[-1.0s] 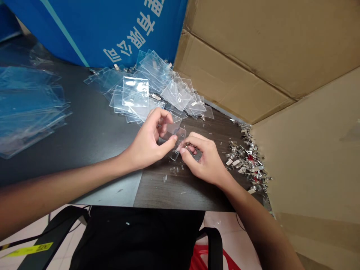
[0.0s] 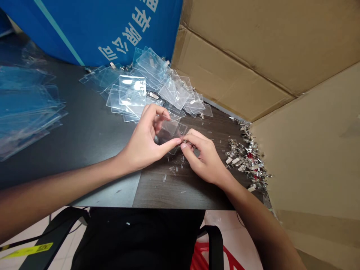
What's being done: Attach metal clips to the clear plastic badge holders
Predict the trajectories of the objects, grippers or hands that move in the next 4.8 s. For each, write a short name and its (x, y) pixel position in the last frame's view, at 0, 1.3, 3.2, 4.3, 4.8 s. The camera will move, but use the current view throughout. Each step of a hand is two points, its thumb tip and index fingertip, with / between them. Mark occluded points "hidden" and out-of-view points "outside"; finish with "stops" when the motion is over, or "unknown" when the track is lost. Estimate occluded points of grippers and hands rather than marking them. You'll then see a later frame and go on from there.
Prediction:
clear plastic badge holder: (172, 137) (168, 118) (152, 67) stops
small metal badge clip: (186, 142) (189, 124) hidden hidden hidden
left hand: (178, 140)/(168, 121) (166, 108)/(162, 110) unknown
right hand: (182, 145)/(180, 151) (186, 128)/(183, 120) (327, 110)/(295, 102) unknown

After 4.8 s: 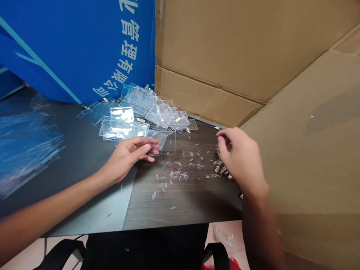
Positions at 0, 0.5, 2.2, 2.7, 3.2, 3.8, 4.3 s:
clear plastic badge holder: (162, 143) (166, 151) (146, 159) (149, 156) stops
left hand: (157, 146)/(158, 143) (159, 150)/(157, 150) (153, 159)/(155, 142) (149, 152)/(156, 132) (153, 153)/(158, 139) (157, 157)/(154, 141) (159, 162)/(156, 142)
right hand: (216, 141)/(214, 137) (219, 148)/(215, 148) (157, 157)/(147, 160) (157, 158)/(153, 149) (152, 159)/(154, 166) (150, 160)/(158, 170) (147, 176)/(156, 174)

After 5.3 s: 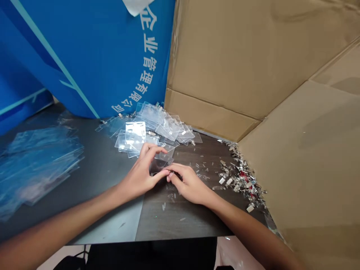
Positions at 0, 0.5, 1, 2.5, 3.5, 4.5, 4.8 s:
clear plastic badge holder: (163, 158) (162, 169) (163, 168) (153, 116) stops
left hand: (166, 167)/(166, 154) (169, 171)/(167, 157) (171, 174)/(166, 157) (155, 112)/(150, 110) (86, 136)/(64, 136) (166, 164)/(150, 160) (168, 168)/(157, 164)
right hand: (169, 174)/(161, 178) (170, 177)/(157, 168) (170, 175)/(155, 166) (172, 163)/(171, 151) (224, 153)/(226, 150) (223, 142)/(216, 137) (214, 146)/(210, 146)

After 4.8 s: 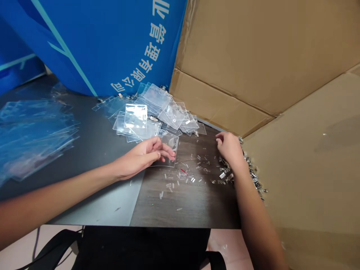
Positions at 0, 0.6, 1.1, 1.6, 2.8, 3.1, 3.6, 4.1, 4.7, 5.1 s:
clear plastic badge holder: (164, 150) (165, 144) (163, 152) (162, 152) (172, 159) (171, 158) (170, 150) (168, 146) (168, 148) (168, 149)
small metal badge clip: hidden hidden (198, 158) (185, 162) (189, 164) (188, 163) (181, 153) (188, 148) (186, 149) (185, 150)
left hand: (168, 156)/(157, 152) (161, 160)/(168, 149) (168, 167)/(161, 158) (173, 167)/(168, 152) (162, 170)/(182, 169) (159, 165)/(181, 166) (158, 157)/(178, 156) (156, 159)/(178, 148) (162, 160)/(184, 145) (164, 159)/(185, 147)
right hand: (218, 139)/(213, 138) (221, 158)/(216, 154) (193, 154)/(193, 151) (181, 156)/(177, 151) (178, 158)/(178, 156) (178, 159)/(178, 155) (179, 160)/(177, 149) (183, 148)/(184, 148) (188, 148)/(182, 149) (188, 150)/(181, 150)

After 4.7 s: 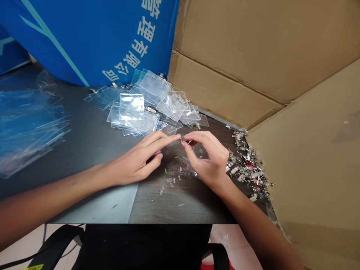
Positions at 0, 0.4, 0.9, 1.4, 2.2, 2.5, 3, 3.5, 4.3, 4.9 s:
clear plastic badge holder: (167, 141) (167, 143) (167, 143) (164, 143) (164, 136) (157, 77) (157, 83) (149, 82) stops
small metal badge clip: (186, 141) (186, 142) (186, 142) (179, 144) (176, 140) hidden hidden hidden hidden hidden
left hand: (160, 154)/(184, 137) (162, 153)/(186, 140) (164, 152)/(185, 141) (162, 153)/(181, 144) (168, 142)/(169, 148) (151, 84)/(153, 91) (158, 87)/(150, 73) (62, 104)/(39, 95) (8, 81)/(7, 85) (157, 129)/(160, 121)
right hand: (189, 140)/(182, 142) (188, 142)/(181, 143) (189, 142)/(181, 142) (186, 145)/(174, 141) (178, 144)/(172, 137) (185, 136)/(184, 122) (196, 131)/(192, 125) (225, 141)/(228, 137) (234, 137)/(230, 134) (198, 133)/(186, 132)

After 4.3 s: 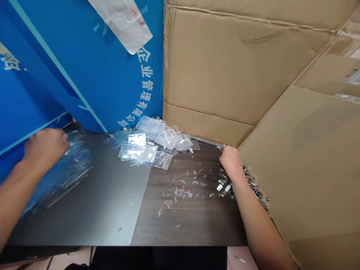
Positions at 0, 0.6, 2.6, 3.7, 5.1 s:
clear plastic badge holder: hidden (155, 161) (159, 177) stops
small metal badge clip: hidden (185, 159) (177, 173) (166, 177) (168, 177)
left hand: (67, 140)/(64, 142) (155, 158)/(158, 152) (165, 175)/(160, 168) (161, 176)/(166, 161) (163, 173)/(161, 160)
right hand: (225, 157)/(223, 154) (189, 158)/(180, 158) (176, 173)/(174, 175) (161, 178)/(163, 179) (162, 180)/(162, 178)

